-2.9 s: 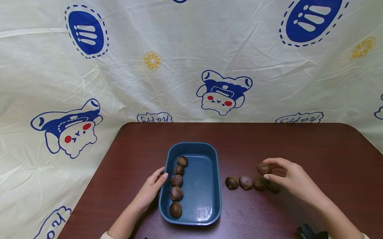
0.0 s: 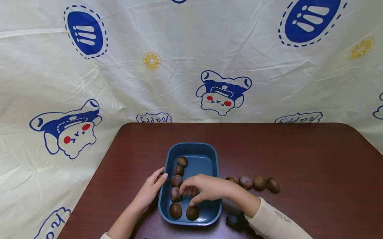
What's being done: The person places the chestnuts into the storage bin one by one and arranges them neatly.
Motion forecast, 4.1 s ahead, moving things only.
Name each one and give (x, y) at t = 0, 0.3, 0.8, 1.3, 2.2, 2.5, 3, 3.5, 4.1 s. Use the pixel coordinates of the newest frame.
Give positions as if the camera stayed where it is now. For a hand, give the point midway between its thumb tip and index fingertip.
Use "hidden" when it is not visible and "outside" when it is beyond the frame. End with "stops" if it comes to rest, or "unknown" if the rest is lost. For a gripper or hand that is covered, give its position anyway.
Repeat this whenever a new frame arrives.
brown chestnut: (274, 185) (274, 185) (274, 185) (273, 184) (273, 184) (273, 184) (274, 183) (268, 176) (243, 168)
right hand: (192, 198) (192, 187) (217, 174) (255, 170) (277, 180) (276, 181) (277, 181) (272, 174) (247, 167)

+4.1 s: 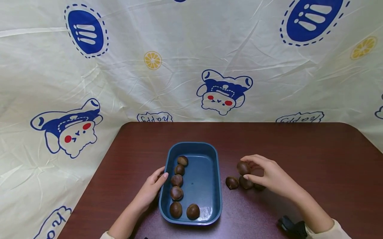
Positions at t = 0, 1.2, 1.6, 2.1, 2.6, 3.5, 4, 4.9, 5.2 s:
brown chestnut: (244, 168) (192, 185) (192, 191) stops
light brown chestnut: (260, 187) (260, 187) (260, 187) (260, 187) (260, 187) (260, 187) (260, 187) (261, 181) (260, 179)
right hand: (248, 167) (197, 185) (197, 192) (196, 192) (194, 180) (243, 168) (259, 176) (263, 180) (262, 178)

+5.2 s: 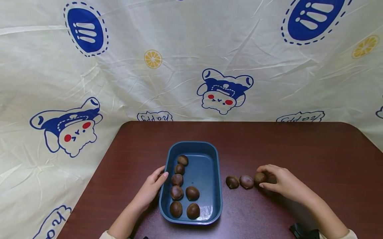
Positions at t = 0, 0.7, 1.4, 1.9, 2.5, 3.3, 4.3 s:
light brown chestnut: (260, 179) (245, 168) (206, 169) (192, 177) (191, 180) stops
right hand: (263, 177) (248, 168) (209, 169) (195, 177) (194, 179) (192, 177) (219, 163)

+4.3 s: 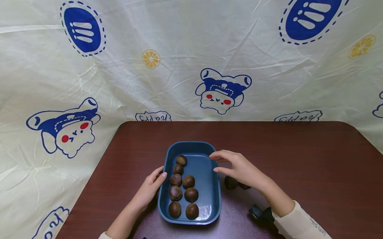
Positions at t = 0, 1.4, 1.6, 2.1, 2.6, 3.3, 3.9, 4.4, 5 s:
purplish brown chestnut: (245, 186) (245, 181) (245, 181) (243, 174) (232, 161) (203, 158) (188, 165) (189, 170) (190, 172)
right hand: (218, 163) (248, 180) (248, 180) (247, 172) (235, 161) (206, 159) (192, 165) (193, 169) (191, 166)

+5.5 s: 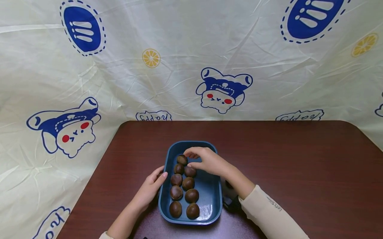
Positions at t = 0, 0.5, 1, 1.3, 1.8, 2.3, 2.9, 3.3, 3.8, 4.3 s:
dark brown chestnut: (232, 182) (232, 182) (232, 182) (232, 182) (232, 181) (232, 176) (221, 160) (203, 156) (193, 157) hidden
right hand: (193, 159) (210, 155) (229, 162) (233, 173) (236, 180) (236, 174) (224, 160) (207, 156) (198, 156) unknown

